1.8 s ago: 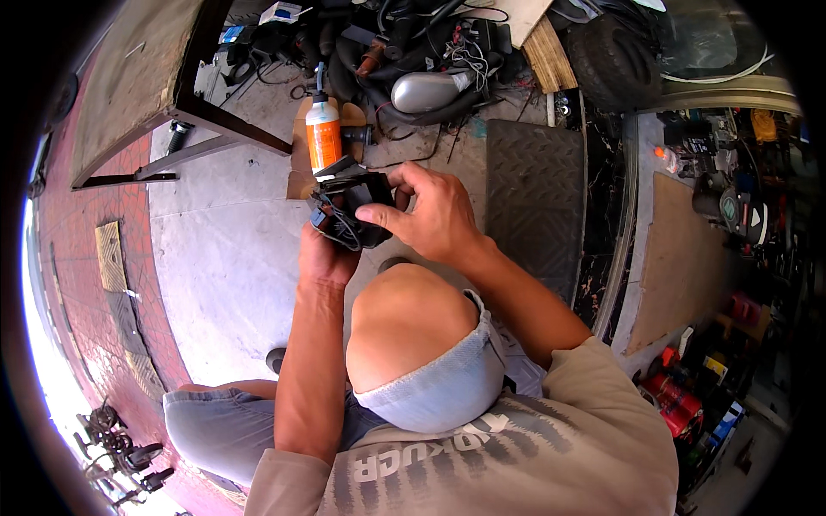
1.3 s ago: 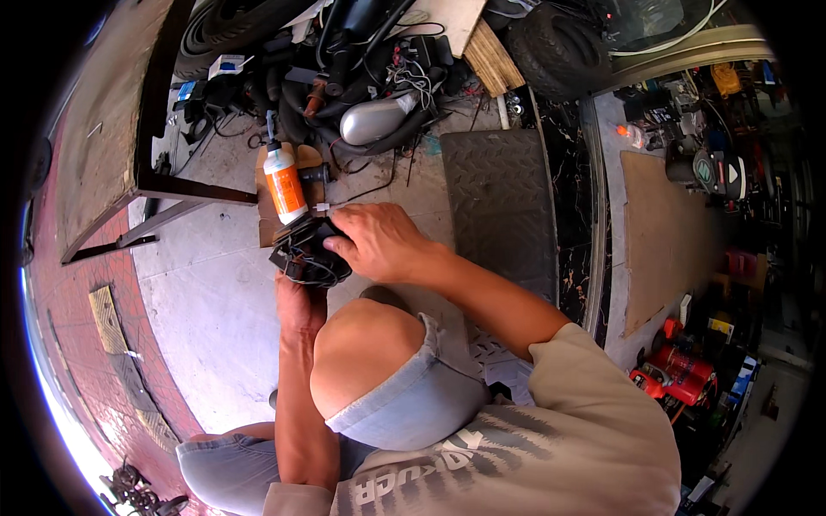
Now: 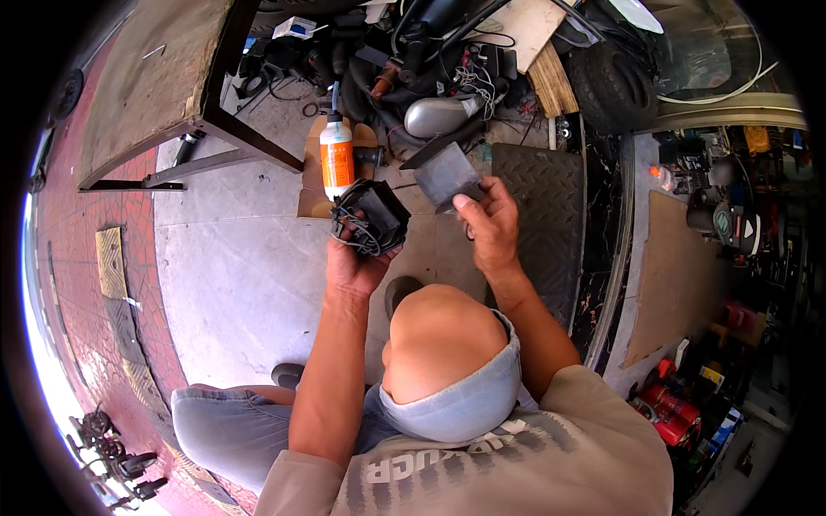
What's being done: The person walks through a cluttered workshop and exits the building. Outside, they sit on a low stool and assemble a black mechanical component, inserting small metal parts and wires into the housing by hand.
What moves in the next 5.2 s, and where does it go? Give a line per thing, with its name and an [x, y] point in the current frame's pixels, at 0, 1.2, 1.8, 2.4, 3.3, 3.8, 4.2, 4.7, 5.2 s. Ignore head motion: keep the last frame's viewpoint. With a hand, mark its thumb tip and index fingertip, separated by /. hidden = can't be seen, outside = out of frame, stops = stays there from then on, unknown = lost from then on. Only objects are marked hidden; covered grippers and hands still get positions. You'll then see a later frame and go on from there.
stack of black plastic covers with cable: [370, 217] [372, 235] [356, 225] [303, 246] [352, 214] [354, 226] [370, 232] stops
black plastic cover: [443, 173] [389, 205] hidden hidden hidden hidden hidden hidden hidden
black plastic cover: hidden hidden hidden [492, 62] [383, 167] [377, 192] [404, 212] [400, 209] [386, 196]
left hand: [348, 213]/[367, 202] [342, 222]/[369, 203] [334, 221]/[353, 202] [286, 238]/[303, 222] [322, 209]/[355, 183] [322, 216]/[356, 190] [345, 211]/[376, 199] [344, 209]/[370, 194] [339, 209]/[365, 194]
right hand: [461, 197]/[469, 184] [411, 216]/[429, 222] [391, 229]/[391, 192] [492, 68]/[498, 66] [434, 200]/[441, 199] [430, 231]/[433, 227] [452, 259]/[441, 248] [430, 260]/[429, 239] [404, 145]/[392, 176]

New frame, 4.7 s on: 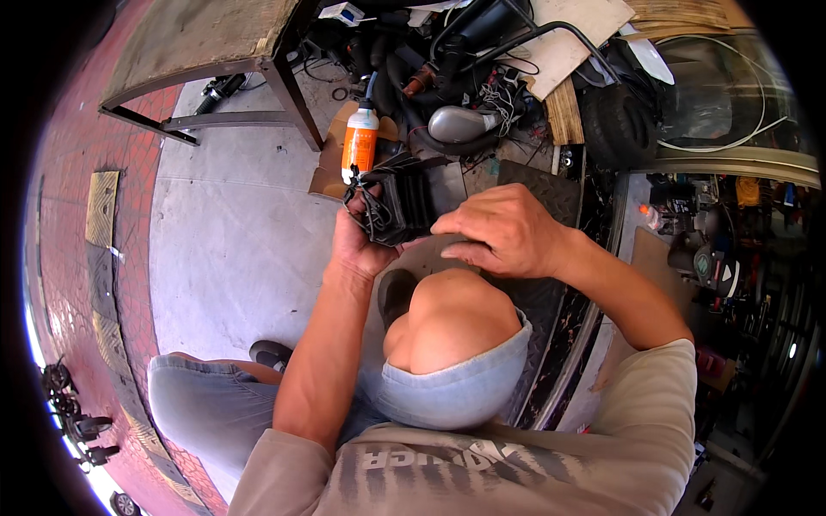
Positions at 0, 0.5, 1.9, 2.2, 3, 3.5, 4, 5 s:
stack of black plastic covers with cable: [392, 205] [391, 207] outside outside outside outside outside outside
black plastic cover: [440, 190] [413, 182] hidden hidden hidden hidden hidden hidden
black plastic cover: hidden hidden hidden hidden hidden [444, 151] [412, 181] outside
left hand: [370, 186]/[397, 178] [367, 185]/[391, 178] outside outside outside outside outside outside
right hand: [458, 240]/[461, 221] [442, 139]/[420, 166] [557, 194]/[554, 198] [574, 176]/[580, 184] [601, 189]/[604, 188] [566, 109]/[561, 110] [422, 194]/[444, 178] outside

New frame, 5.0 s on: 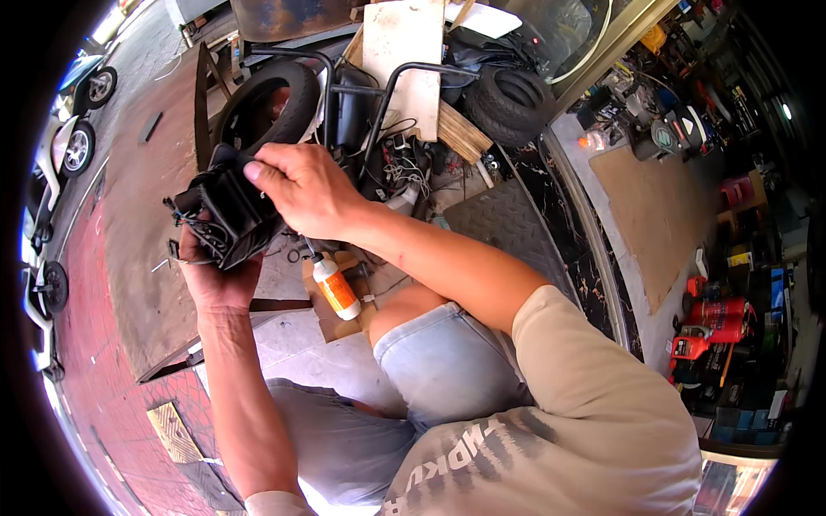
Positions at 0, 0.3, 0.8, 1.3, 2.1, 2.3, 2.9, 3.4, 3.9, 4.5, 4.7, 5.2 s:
stack of black plastic covers with cable: [226, 213] [220, 214] [143, 248] [143, 252] [167, 225] [175, 231] [188, 231] [204, 212] [148, 242] [155, 240] [157, 233] [155, 242]
black plastic cover: hidden hidden hidden [372, 168] [402, 93] [248, 149] [197, 210] [225, 197] hidden hidden hidden hidden
black plastic cover: hidden hidden hidden hidden hidden hidden hidden hidden hidden hidden [234, 122] [164, 189]
left hand: [196, 213]/[225, 184] [185, 221]/[217, 189] [127, 263]/[134, 230] [125, 269]/[131, 234] [143, 245]/[160, 202] [144, 251]/[169, 201] [168, 243]/[180, 214] [188, 222]/[203, 188] [135, 250]/[137, 227] [139, 256]/[140, 237] [142, 248]/[141, 229] [141, 254]/[145, 230]
right hand: [251, 169]/[270, 181] [246, 171]/[259, 178] [433, 185]/[435, 189] [377, 180]/[381, 153] [411, 103]/[386, 122] [269, 137]/[271, 161] [213, 203]/[236, 193] [210, 133]/[231, 138] [318, 165]/[326, 161] [303, 170]/[307, 164] [246, 116]/[255, 123] [174, 172]/[190, 169]

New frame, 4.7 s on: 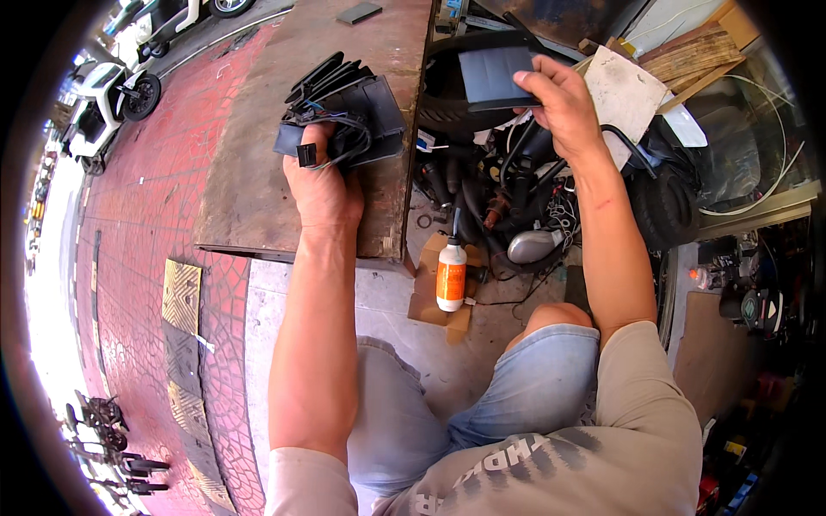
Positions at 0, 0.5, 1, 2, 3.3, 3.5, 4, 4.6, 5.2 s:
stack of black plastic covers with cable: [343, 116] [336, 124] [348, 129] [332, 113] [327, 156] [324, 158] [317, 152] [339, 132] [275, 162]
black plastic cover: [497, 77] [427, 86] [405, 102] hidden hidden hidden hidden hidden hidden
black plastic cover: hidden hidden hidden hidden [418, 119] [398, 127] [399, 119] hidden hidden
left hand: [315, 119]/[323, 99] [312, 125]/[330, 103] [321, 123]/[350, 102] [301, 119]/[324, 89] [296, 170]/[341, 116] [287, 174]/[338, 119] [293, 162]/[327, 108] [296, 151]/[335, 91] [244, 174]/[261, 136]
right hand: [514, 83]/[515, 96] [462, 84]/[475, 95] [428, 97]/[443, 108] [452, 130]/[452, 141] [461, 103]/[505, 132] [438, 112]/[486, 144] [440, 113]/[482, 148] [431, 1]/[442, 22] [414, 187]/[410, 181]

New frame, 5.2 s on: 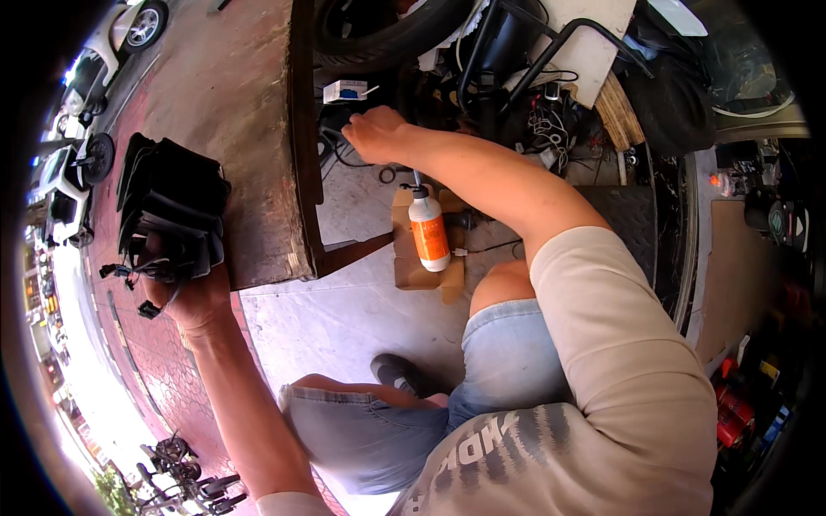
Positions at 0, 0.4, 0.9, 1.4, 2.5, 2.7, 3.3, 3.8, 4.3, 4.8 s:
stack of black plastic covers with cable: [170, 210] [169, 225] [160, 225] [181, 207] [175, 216] [168, 233] [154, 236] [182, 207] [184, 177] [203, 182]
black plastic cover: hidden hidden hidden hidden hidden hidden hidden hidden [182, 175] [203, 155]
left hand: [144, 245]/[151, 191] [146, 265]/[150, 217] [138, 264]/[143, 213] [152, 254]/[161, 199] [148, 253]/[157, 200] [140, 268]/[144, 216] [136, 277]/[134, 216] [155, 250]/[163, 197] [171, 192]/[188, 159] [175, 188]/[210, 146]
right hand: [363, 144]/[358, 137] [329, 145]/[326, 137] [337, 134]/[323, 119] [346, 129]/[336, 115] [362, 114]/[364, 112] [341, 120]/[328, 105] [333, 128]/[334, 119] [340, 101]/[346, 87] [168, 138]/[184, 106] [188, 121]/[193, 96]

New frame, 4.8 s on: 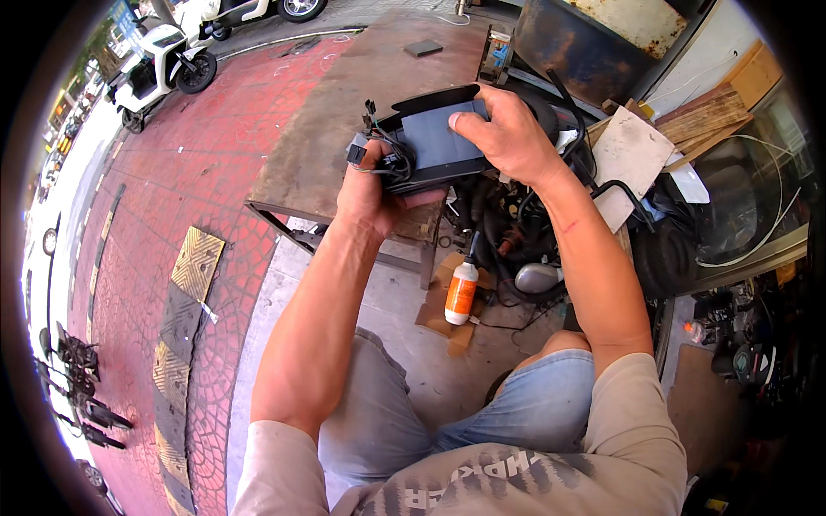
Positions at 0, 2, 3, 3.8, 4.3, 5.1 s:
stack of black plastic covers with cable: [410, 148] [341, 122] [324, 134] [328, 131] [380, 140] [387, 162]
black plastic cover with round hole: hidden hidden hidden [528, 182] [491, 144] [398, 140]
left hand: [383, 136]/[411, 135] [338, 130]/[331, 114] [308, 137]/[316, 114] [316, 133]/[322, 107] [358, 139]/[391, 115] [354, 133]/[393, 122]
right hand: [458, 118]/[450, 107] [357, 109]/[373, 103] [498, 207]/[497, 205] [540, 174]/[542, 164] [497, 114]/[493, 97] [371, 110]/[373, 85]

